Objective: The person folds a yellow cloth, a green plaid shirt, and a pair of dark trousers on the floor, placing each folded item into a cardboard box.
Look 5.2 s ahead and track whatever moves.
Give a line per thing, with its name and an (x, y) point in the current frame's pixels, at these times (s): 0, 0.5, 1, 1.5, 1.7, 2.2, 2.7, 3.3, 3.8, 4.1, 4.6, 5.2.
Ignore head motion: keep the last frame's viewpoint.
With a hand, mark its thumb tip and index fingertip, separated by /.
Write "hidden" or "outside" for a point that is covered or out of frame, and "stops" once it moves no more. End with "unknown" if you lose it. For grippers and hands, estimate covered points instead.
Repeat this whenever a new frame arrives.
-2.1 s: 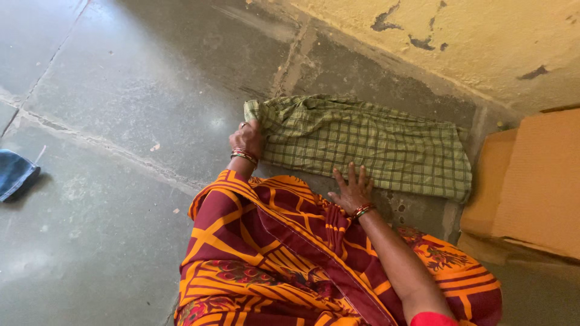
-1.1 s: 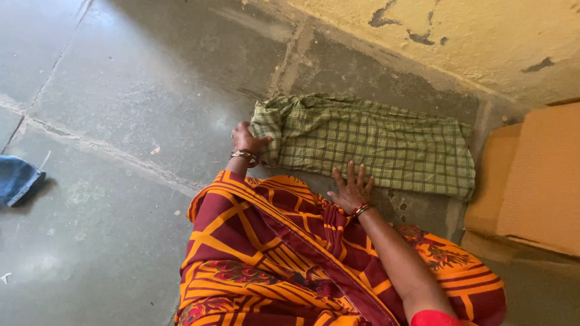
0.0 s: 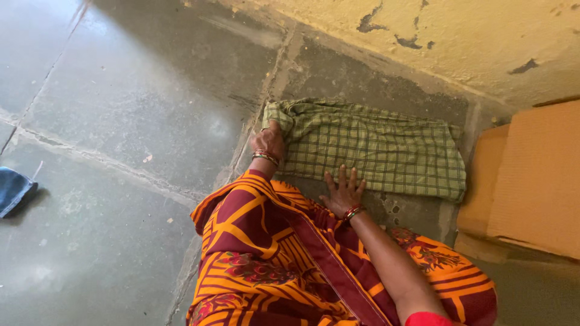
green plaid shirt: (364, 149) (365, 149) (366, 147) (366, 147) (366, 148) (367, 150) (372, 149) (374, 150) (377, 149) (378, 152) stops
left hand: (275, 131)/(272, 129) (290, 136)/(277, 125) (290, 140)/(278, 128) (293, 141)/(264, 135) (294, 141)/(268, 135) (290, 146)/(276, 136) (302, 141)/(287, 131) (307, 159)/(302, 128) (305, 143)/(292, 135) (311, 155)/(296, 132) (309, 153)/(300, 133) (322, 158)/(302, 148)
right hand: (321, 196)/(328, 171) (320, 196)/(327, 172) (320, 197)/(328, 172) (320, 198)/(328, 173) (320, 198)/(327, 173) (319, 192)/(325, 171) (300, 139)/(305, 133) (304, 131)/(303, 131) (310, 132)/(314, 127) (313, 136)/(322, 131) (309, 132)/(320, 137) (325, 135)/(324, 137)

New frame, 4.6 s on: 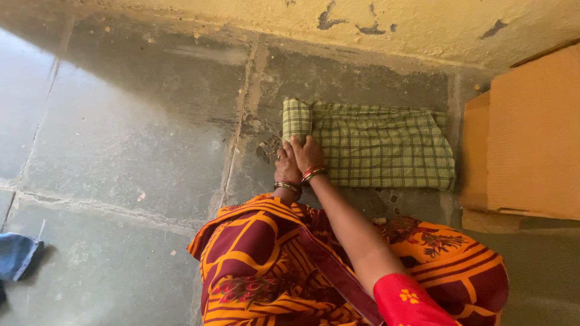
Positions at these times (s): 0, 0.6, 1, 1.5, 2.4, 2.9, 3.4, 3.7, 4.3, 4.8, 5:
green plaid shirt: (366, 146) (370, 146) (369, 144) (371, 144) (379, 140) (385, 143) (388, 142) (392, 142) (354, 137) (344, 138) (344, 139)
left hand: (298, 159)/(284, 141) (311, 162)/(290, 155) (312, 166)/(295, 152) (316, 169)/(303, 154) (337, 189)/(325, 169) (345, 204)/(343, 178) (350, 213)/(354, 180) (349, 195)/(349, 187) (333, 167)/(323, 168) (330, 176)/(313, 160) (322, 188)/(315, 158)
right hand: (293, 139)/(305, 140) (311, 138)/(311, 139) (311, 143)/(331, 132) (297, 150)/(316, 139) (339, 148)/(344, 134) (347, 153)/(355, 135) (331, 160)/(357, 140) (354, 153)/(372, 136) (342, 165)/(349, 146) (346, 168)/(345, 151) (346, 165)/(344, 152)

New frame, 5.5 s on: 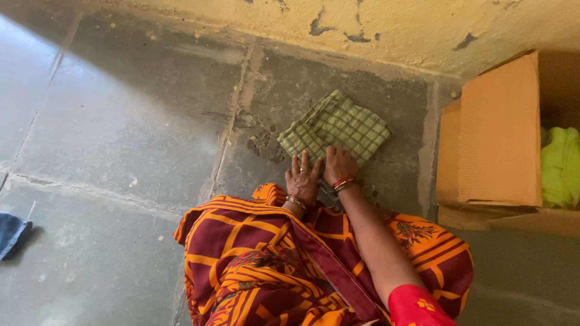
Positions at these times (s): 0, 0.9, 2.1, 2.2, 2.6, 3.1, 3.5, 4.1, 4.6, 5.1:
green plaid shirt: (333, 138) (330, 140) (330, 144) (330, 144) (331, 143) (321, 145) (302, 149) (302, 157) (323, 178) (331, 179)
left hand: (317, 178)/(319, 157) (319, 165)/(299, 155) (332, 184)/(315, 156) (332, 185)/(316, 156) (331, 183)/(320, 157) (321, 164)/(317, 161) (296, 157)/(305, 154) (286, 157)/(293, 148) (297, 165)/(299, 164) (311, 163)/(318, 165)
right hand: (328, 161)/(331, 151) (327, 175)/(329, 144) (345, 161)/(350, 147) (337, 165)/(347, 147) (328, 183)/(352, 142) (340, 171)/(333, 156) (339, 175)/(321, 166) (341, 167)/(332, 159) (322, 215)/(333, 171) (340, 187)/(335, 179)

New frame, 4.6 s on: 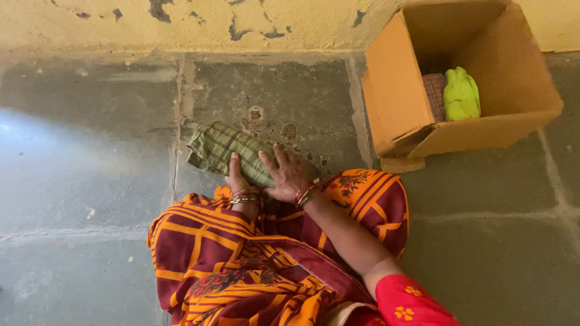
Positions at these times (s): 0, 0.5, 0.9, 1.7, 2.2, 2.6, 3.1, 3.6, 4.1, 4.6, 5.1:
green plaid shirt: (251, 156) (253, 152) (322, 73) (444, 82) (437, 96) (429, 82) (432, 97) (432, 97) (432, 97) hidden hidden
dark grey trousers: hidden hidden hidden hidden hidden hidden hidden hidden hidden (440, 80) (510, 25)
left hand: (233, 154)/(237, 155) (242, 148)/(252, 150) (280, 172)/(269, 160) (255, 188)/(250, 169) (254, 191)/(250, 170) (255, 194)/(248, 171) (253, 193)/(250, 170) (252, 193)/(249, 168) (252, 195)/(248, 169) (263, 186)/(249, 167) (273, 192)/(262, 170)
right hand: (264, 192)/(261, 149) (270, 161)/(257, 151) (336, 110)/(353, 75) (452, 99)/(471, 70) (449, 143)/(450, 127) (411, 110)/(409, 97) (369, 123)/(368, 118) (370, 124)/(369, 122) (391, 116)/(391, 119) (454, 75)/(450, 77) outside

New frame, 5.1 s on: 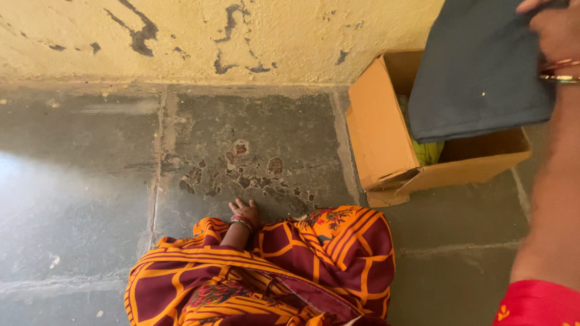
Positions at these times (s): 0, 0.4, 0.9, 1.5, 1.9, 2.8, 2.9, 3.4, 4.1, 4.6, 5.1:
dark grey trousers: (480, 71) (386, 80) (266, 137) (248, 158) (252, 156) (249, 156) (249, 156) (244, 154) (248, 156) (238, 161) (222, 168)
left hand: (262, 223)/(250, 201) (268, 194)/(269, 182) (230, 172)/(226, 174) (216, 173)/(201, 166) (237, 202)/(226, 188) (250, 199)/(236, 183) (249, 190)/(235, 178) (231, 176)/(229, 178) (234, 179)/(233, 179) (189, 176)/(184, 176) (139, 184)/(136, 181)
right hand: (533, 39)/(523, 28) (440, 45)/(424, 34) (281, 114)/(273, 112) (270, 162)/(270, 149) (290, 164)/(301, 160) (275, 164)/(284, 147) (269, 167)/(273, 149) (246, 197)/(227, 187) (252, 183)/(256, 167) (281, 166)/(294, 156) (280, 167)/(286, 160)

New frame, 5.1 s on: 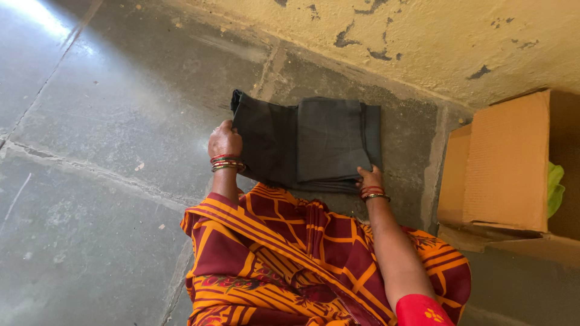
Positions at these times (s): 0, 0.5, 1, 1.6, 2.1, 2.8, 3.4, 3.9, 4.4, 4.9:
dark grey trousers: (306, 143) (334, 141) (314, 132) (287, 132) (272, 129) (302, 139) (301, 138) (304, 149) stops
left hand: (233, 128)/(230, 123) (214, 118)/(212, 114) (150, 116)/(145, 107) (238, 147)/(222, 129) (258, 157)/(248, 139) (270, 175)/(261, 161) (278, 192)/(275, 169) (287, 193)/(279, 185) (268, 164)/(259, 145) (262, 158)/(246, 125)
right hand: (357, 164)/(365, 160) (467, 163)/(484, 159) (492, 163)/(504, 157) (391, 159)/(387, 152) (325, 188)/(320, 182) (417, 178)/(423, 166) (387, 184)/(387, 180) (395, 200)/(397, 200) (337, 182)/(351, 159) (346, 170)/(364, 159)

